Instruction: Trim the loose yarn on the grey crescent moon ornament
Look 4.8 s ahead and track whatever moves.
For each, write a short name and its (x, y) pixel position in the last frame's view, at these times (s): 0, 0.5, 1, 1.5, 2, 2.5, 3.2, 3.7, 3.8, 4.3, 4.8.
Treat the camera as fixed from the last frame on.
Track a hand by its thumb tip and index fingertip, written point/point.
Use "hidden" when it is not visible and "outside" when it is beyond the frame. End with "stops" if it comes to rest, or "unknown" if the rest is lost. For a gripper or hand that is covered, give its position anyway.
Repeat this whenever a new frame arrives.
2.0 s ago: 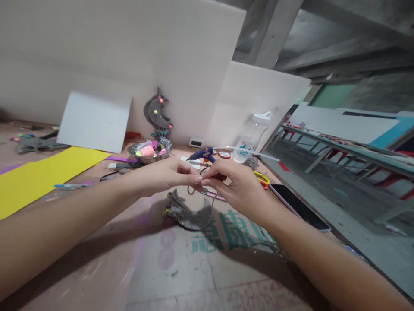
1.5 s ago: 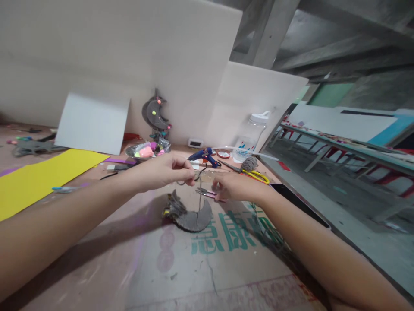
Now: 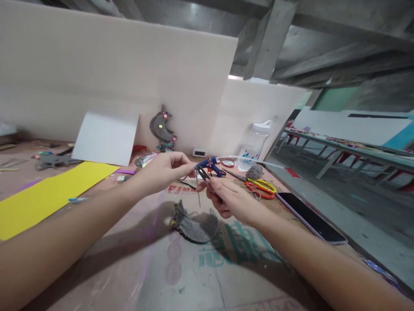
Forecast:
short strand of grey yarn: (197, 177) (194, 175) (199, 184) (201, 189) (196, 188) (199, 188) (195, 189) (195, 189) (193, 182) (181, 168) (181, 167)
pink thread snips: (206, 181) (206, 181) (204, 178) (203, 177) (203, 176) (202, 177) (218, 180) (213, 191) (214, 186) (213, 177) (213, 187)
left hand: (197, 166)/(192, 172) (191, 164)/(189, 169) (199, 171)/(194, 177) (197, 174)/(194, 179) (197, 175)/(192, 181) (199, 177)/(194, 183) (197, 185)/(192, 193) (198, 184)/(195, 190) (198, 180)/(195, 187) (183, 166)/(179, 171) (157, 147)/(156, 148)
right hand: (209, 175)/(200, 191) (209, 177)/(202, 192) (207, 178)/(204, 190) (207, 179)/(206, 190) (207, 180)/(205, 191) (207, 181)/(206, 192) (212, 187)/(213, 187) (208, 195)/(210, 199) (207, 189)/(211, 193) (209, 180)/(208, 182) (217, 194)/(215, 190)

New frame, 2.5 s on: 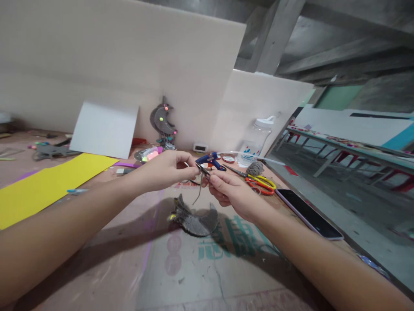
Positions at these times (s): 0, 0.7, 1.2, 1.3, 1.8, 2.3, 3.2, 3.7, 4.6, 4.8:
grey crescent moon ornament with yellow charms: (195, 225) (195, 225) (195, 225) (195, 225) (195, 225) (195, 225) (198, 198) (215, 186) (245, 178) (258, 198)
short strand of grey yarn: (201, 182) (197, 183) (196, 184) (194, 176) (182, 162) (182, 160) (183, 158) (184, 159) (185, 162) (184, 164)
pink thread snips: (204, 171) (220, 175) (214, 186) (215, 180) (214, 172) (214, 182) hidden hidden (219, 184) (219, 184)
left hand: (201, 171)/(196, 177) (198, 180)/(193, 187) (200, 178)/(196, 185) (200, 174)/(197, 181) (184, 160)/(180, 165) (157, 140)/(157, 141) (183, 157)/(182, 159) (185, 157)/(184, 160) (186, 160)/(184, 162) (186, 161)/(183, 165)
right hand: (209, 175)/(207, 187) (214, 182)/(214, 182) (208, 190)/(211, 194) (208, 183)/(211, 188) (211, 175)/(209, 177) (218, 189)/(216, 185) (212, 204)/(202, 195) (235, 173)/(241, 175) (254, 164)/(252, 161) (259, 168)/(254, 157)

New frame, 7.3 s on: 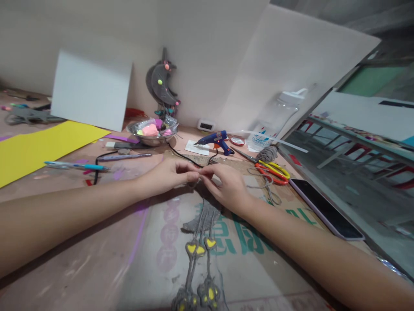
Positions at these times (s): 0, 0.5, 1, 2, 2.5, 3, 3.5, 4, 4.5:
right hand: (202, 176)/(200, 174) (203, 176)/(199, 173) (203, 177)/(196, 175) (206, 172)/(203, 172) (206, 174)/(201, 163) (204, 176)/(196, 172) (202, 178)/(202, 178) (200, 179)/(198, 172) (208, 172)/(201, 169)

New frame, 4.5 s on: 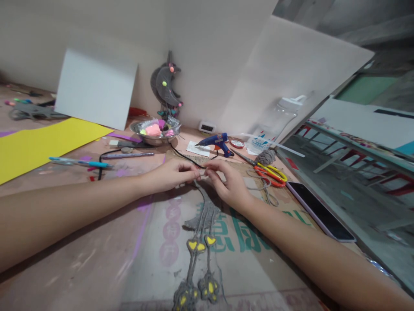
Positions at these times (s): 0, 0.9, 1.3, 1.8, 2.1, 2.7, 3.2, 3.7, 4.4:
short strand of grey yarn: (201, 176) (202, 177) (201, 178) (199, 179) (200, 177) (199, 178) (198, 179) (193, 176) (194, 175)
left hand: (202, 175)/(197, 183) (202, 175)/(199, 183) (201, 176)/(198, 183) (202, 176)/(198, 184) (202, 171)/(201, 174) (200, 175)/(205, 168) (199, 174)/(202, 175) (195, 168)/(195, 172) (196, 167)/(195, 171)
right hand: (209, 172)/(203, 170) (207, 176)/(204, 177) (208, 175)/(204, 166) (204, 178)/(202, 177) (204, 176)/(205, 177) (203, 178)/(205, 179) (203, 178)/(202, 178) (230, 156)/(228, 150) (220, 148)/(221, 146)

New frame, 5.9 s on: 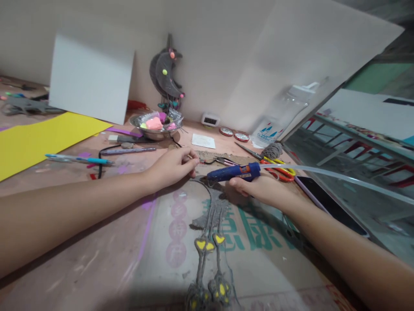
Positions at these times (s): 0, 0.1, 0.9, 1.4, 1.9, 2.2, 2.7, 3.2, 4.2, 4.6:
blue hot glue gun: (235, 172) (235, 172) (231, 171) (234, 172) (234, 173) (234, 173) (236, 175) (237, 175) (221, 131) (222, 132)
right hand: (227, 180)/(241, 193) (227, 180)/(237, 191) (224, 178)/(227, 181) (227, 178)/(233, 184) (225, 182)/(228, 181) (227, 182)/(230, 183) (225, 183)/(224, 177) (228, 184)/(239, 192) (220, 137)/(223, 142) (232, 153)/(235, 148)

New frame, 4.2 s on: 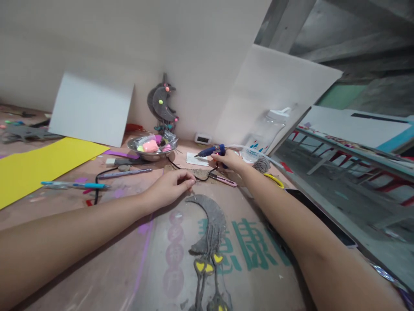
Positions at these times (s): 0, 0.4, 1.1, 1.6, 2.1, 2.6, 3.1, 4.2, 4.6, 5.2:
short strand of grey yarn: (193, 190) (194, 192) (197, 197) (201, 194) (199, 195) (199, 199) (202, 196) (199, 199) (198, 201) (198, 197)
left hand: (195, 181)/(195, 186) (196, 185)/(196, 189) (198, 191)/(197, 196) (201, 194)/(201, 193) (198, 190)/(197, 194) (200, 194)/(197, 199) (201, 195)/(202, 195) (201, 195)/(195, 200) (201, 196)/(196, 201) (202, 192)/(197, 199)
right hand: (212, 156)/(215, 160) (223, 170)/(226, 165) (204, 198)/(199, 191) (205, 191)/(204, 194) (210, 193)/(203, 186) (206, 199)/(201, 196) (205, 189)/(205, 192) (209, 198)/(200, 194) (209, 199)/(200, 195) (203, 197)/(202, 192)

